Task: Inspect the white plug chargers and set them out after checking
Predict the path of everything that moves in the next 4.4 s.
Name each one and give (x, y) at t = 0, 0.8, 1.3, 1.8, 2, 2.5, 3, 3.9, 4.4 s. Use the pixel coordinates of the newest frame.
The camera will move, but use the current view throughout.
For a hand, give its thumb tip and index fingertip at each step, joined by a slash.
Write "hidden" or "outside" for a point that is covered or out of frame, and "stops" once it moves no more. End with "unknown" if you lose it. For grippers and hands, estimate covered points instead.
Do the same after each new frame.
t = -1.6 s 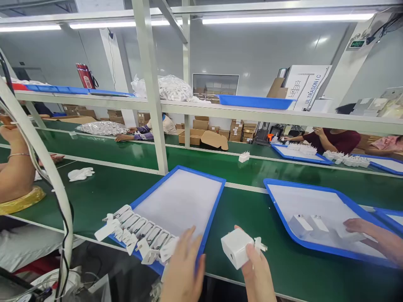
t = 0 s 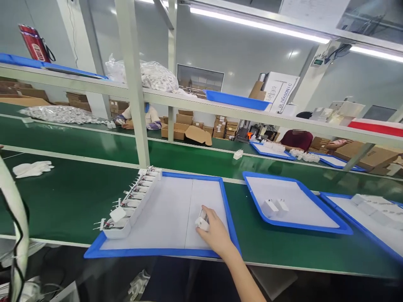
white plug charger: (203, 222) (208, 234) (204, 271) (204, 278) (203, 291) outside outside outside outside
right hand: (201, 228)/(202, 205) (207, 231)/(205, 227) (221, 267)/(220, 270) (214, 281)/(213, 285) (210, 285)/(219, 293) outside/(220, 300) outside outside outside/(196, 297)

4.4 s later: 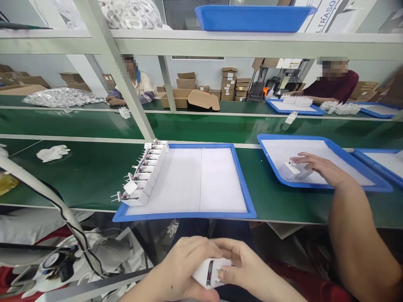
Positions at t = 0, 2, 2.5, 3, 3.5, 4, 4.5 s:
white plug charger: (211, 273) (217, 263) (218, 261) (216, 262) (216, 256) (220, 259) (219, 259)
left hand: outside/(224, 260) (212, 274)/(216, 244) (233, 275)/(217, 242) (222, 265)/(215, 244) (225, 260)/(214, 238) (236, 283)/(217, 237) (229, 259)/(217, 243)

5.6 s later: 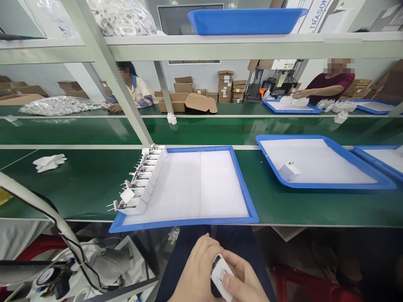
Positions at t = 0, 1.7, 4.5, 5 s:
white plug charger: (222, 277) (292, 158) (289, 153) (289, 153)
white plug charger: (130, 207) (116, 205) (204, 259) (207, 260)
left hand: (227, 280)/(223, 253) (131, 201)/(100, 199) (208, 255)/(209, 245) (211, 255)/(211, 249)
right hand: (241, 267)/(228, 244) (286, 161)/(290, 158) unknown

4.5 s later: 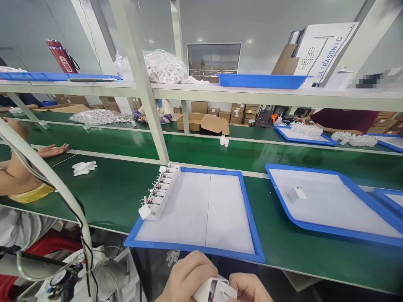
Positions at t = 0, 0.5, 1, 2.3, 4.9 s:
white plug charger: (214, 292) (217, 295) (220, 295) (307, 208) (312, 207)
white plug charger: (150, 213) (150, 213) (150, 213) (149, 211) (223, 293)
left hand: (217, 289)/(218, 279) (220, 289)/(219, 283) (224, 286)/(221, 281) (160, 207)/(138, 194) (230, 296)/(223, 275)

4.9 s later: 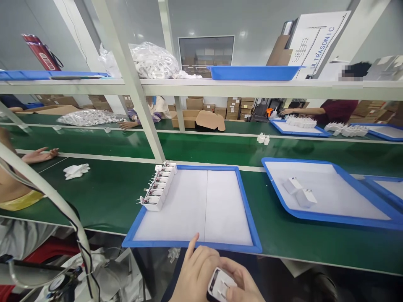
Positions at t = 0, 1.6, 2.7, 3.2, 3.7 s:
white plug charger: (222, 286) (326, 201) stops
white plug charger: (152, 203) hidden hidden hidden (197, 231)
right hand: (233, 295)/(216, 261) (310, 203)/(304, 199) unknown

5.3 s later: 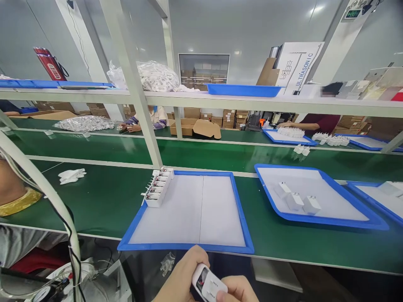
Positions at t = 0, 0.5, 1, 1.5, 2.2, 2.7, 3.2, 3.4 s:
white plug charger: (209, 285) (216, 293) (227, 300) (238, 299) outside (268, 264) (332, 208) (326, 204)
left hand: (217, 297)/(204, 276) (227, 297)/(216, 281) outside/(226, 288) outside/(235, 290) outside/(245, 301) (272, 284)/(264, 245) (159, 194)/(138, 187) (159, 197)/(143, 187)

